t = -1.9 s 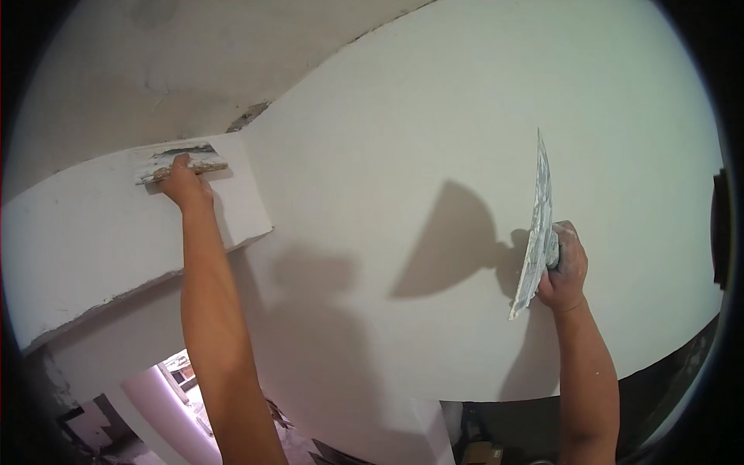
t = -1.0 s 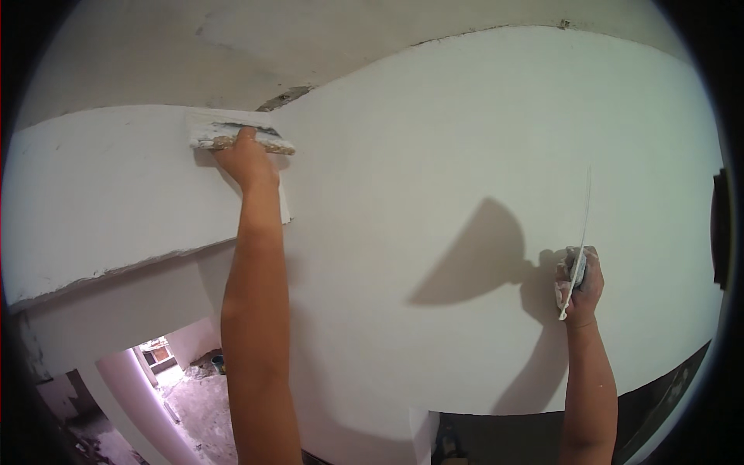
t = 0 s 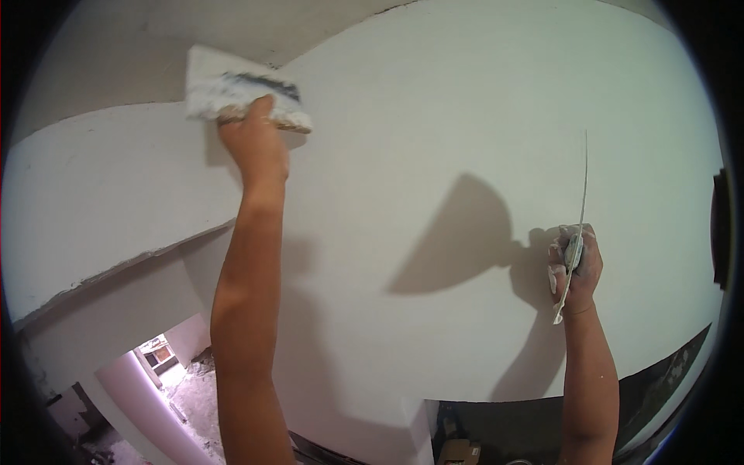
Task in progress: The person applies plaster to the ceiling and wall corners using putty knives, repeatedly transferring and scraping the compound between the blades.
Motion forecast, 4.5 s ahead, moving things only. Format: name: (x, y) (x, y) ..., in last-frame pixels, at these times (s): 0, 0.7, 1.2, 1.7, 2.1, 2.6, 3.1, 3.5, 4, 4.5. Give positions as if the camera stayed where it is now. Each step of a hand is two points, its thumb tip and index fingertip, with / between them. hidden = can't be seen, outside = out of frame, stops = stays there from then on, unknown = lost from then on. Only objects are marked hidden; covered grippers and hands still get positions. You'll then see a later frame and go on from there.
rectangular plastering scraper: (244, 91) (185, 92) (270, 68) (324, 448) outside outside outside hidden hidden hidden
putty knife with blue handle: (578, 232) (555, 226) (571, 225) (498, 454) outside outside outside (337, 302) (224, 115) (202, 103)
left hand: (273, 97)/(249, 84) (195, 75)/(171, 80) (305, 98)/(270, 61) (309, 453)/(307, 429) outside outside outside outside (278, 460)/(290, 457) (276, 459)/(288, 458)
right hand: (553, 255)/(567, 230) (551, 260)/(563, 230) (554, 247)/(564, 223) outside/(508, 461) outside outside outside (350, 368)/(363, 351) (223, 144)/(234, 143) (205, 112)/(208, 118)

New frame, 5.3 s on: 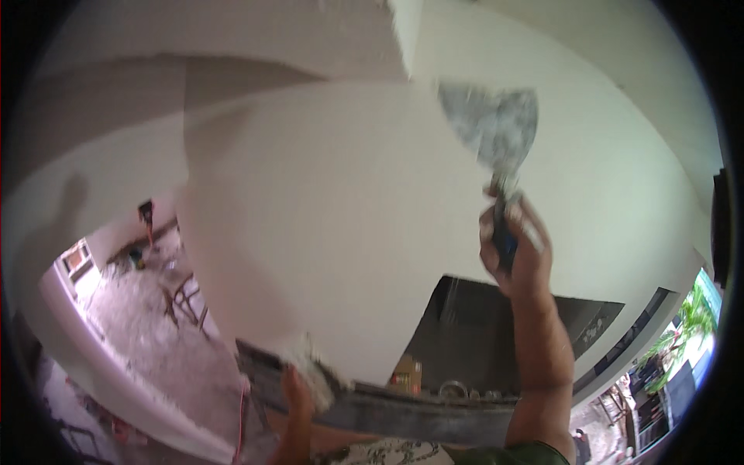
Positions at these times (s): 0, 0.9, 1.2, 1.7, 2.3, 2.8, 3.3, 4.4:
rectangular plastering scraper: (316, 370) (377, 300) (401, 342) (365, 341) (342, 341) (343, 340) (358, 381) hidden
putty knife with blue handle: (494, 139) (409, 332) (427, 296) (393, 349) (420, 321) (388, 338) (484, 175) outside
left hand: (290, 367)/(296, 361) (363, 307)/(361, 309) (388, 339)/(380, 339) (347, 332)/(359, 334) (312, 332)/(319, 328) (327, 342)/(322, 339) (335, 374)/(331, 367) (325, 363)/(321, 354)
right hand: (515, 205)/(491, 192) (433, 361)/(424, 368) (446, 333)/(436, 336) (426, 364)/(422, 343) (436, 354)/(435, 338) (422, 352)/(411, 355) (497, 219)/(486, 209) outside

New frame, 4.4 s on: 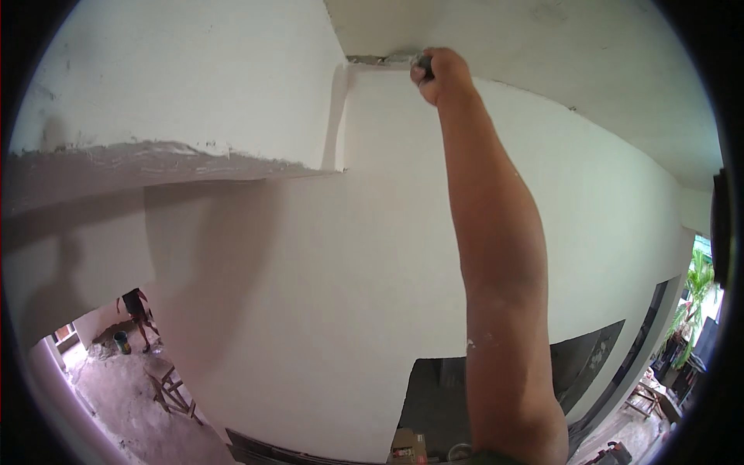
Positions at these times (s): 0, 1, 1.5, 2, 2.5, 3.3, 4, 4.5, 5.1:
rectangular plastering scraper: hidden hidden (312, 457) (323, 423) (360, 446) (307, 444) (337, 406) (362, 352) (360, 93)
putty knife with blue handle: (407, 60) (421, 66) (419, 232) (388, 419) (375, 383) (377, 337) (423, 378) (455, 321) (494, 231)
left hand: (303, 461)/(298, 453) (301, 463)/(295, 454) (298, 464)/(292, 452) (298, 415)/(309, 416) (344, 444)/(339, 444) (278, 436)/(288, 437) (309, 394)/(322, 388) (334, 338)/(353, 331) (338, 80)/(342, 84)
right hand: (426, 53)/(424, 55) (443, 62)/(440, 63) (451, 265)/(441, 263) (427, 438)/(419, 434) (410, 416)/(403, 415) (406, 380)/(403, 359) (447, 406)/(447, 391) (469, 361)/(476, 345) (489, 269)/(500, 258)

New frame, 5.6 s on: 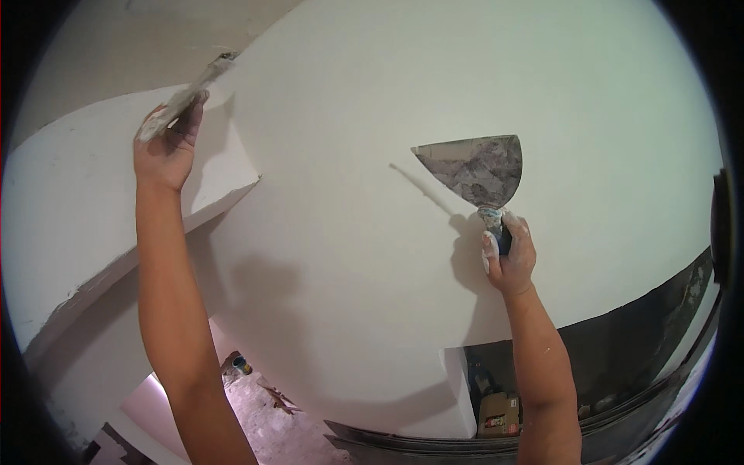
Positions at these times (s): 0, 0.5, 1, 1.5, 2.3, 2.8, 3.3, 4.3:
rectangular plastering scraper: (186, 99) (214, 111) (236, 80) (199, 63) (295, 440) hidden hidden hidden
putty knife with blue handle: (479, 177) (474, 182) (468, 186) (452, 190) (330, 109) (229, 76) (220, 66) (229, 66)
left hand: (165, 107)/(181, 99) (190, 109)/(196, 101) (200, 70)/(196, 72) (164, 75)/(171, 71) (279, 454)/(271, 446) outside outside outside
right hand: (488, 235)/(504, 214) (487, 235)/(504, 214) (486, 238)/(503, 213) (483, 237)/(497, 215) (358, 168)/(365, 164) (240, 87)/(244, 91) (228, 69)/(230, 70) (237, 65)/(238, 71)

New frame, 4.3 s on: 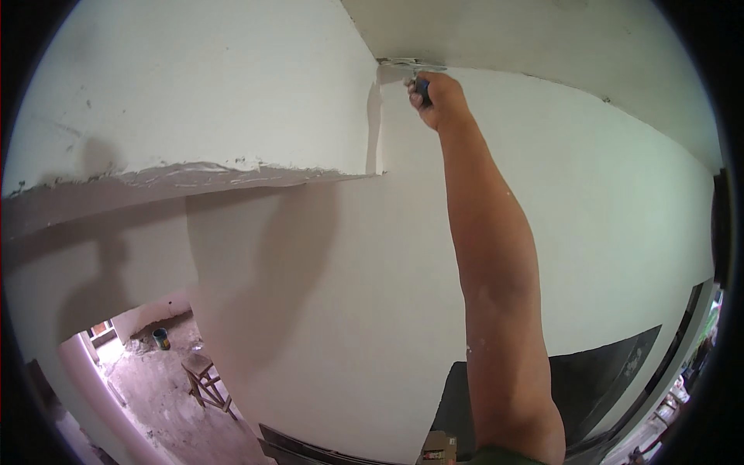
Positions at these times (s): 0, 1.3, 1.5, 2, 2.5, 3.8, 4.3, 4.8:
rectangular plastering scraper: hidden hidden hidden hidden hidden (324, 445) (307, 430) (331, 437)
putty knife with blue handle: (413, 67) (405, 75) (405, 86) (400, 77) (391, 74) (387, 409) (394, 418) (366, 417)
left hand: outside outside outside outside outside (302, 442)/(304, 429) (284, 434)/(278, 420) (332, 454)/(317, 431)
right hand: (422, 72)/(417, 77) (385, 105)/(395, 105) (391, 112)/(399, 112) (386, 107)/(390, 107) (377, 108)/(386, 107) (411, 414)/(410, 396) (430, 425)/(423, 410) (410, 411)/(402, 400)

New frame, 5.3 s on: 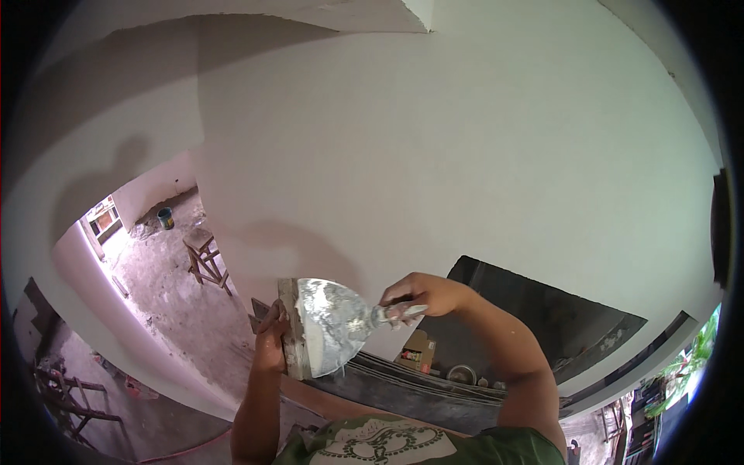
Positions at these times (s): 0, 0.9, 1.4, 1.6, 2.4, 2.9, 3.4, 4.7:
rectangular plastering scraper: (296, 330) hidden hidden hidden hidden (286, 331) (332, 273) hidden
putty knife with blue handle: (337, 324) outside outside outside outside (479, 30) (409, 227) outside
left hand: (284, 317)/(287, 297) (270, 361)/(265, 348) (274, 368)/(269, 356) (275, 368)/(270, 356) (277, 371)/(273, 358) (280, 358)/(278, 346) (312, 257)/(317, 247) (288, 351)/(280, 338)
right hand: (390, 313)/(385, 313) outside outside outside outside (480, 80)/(472, 86) (445, 261)/(441, 265) outside

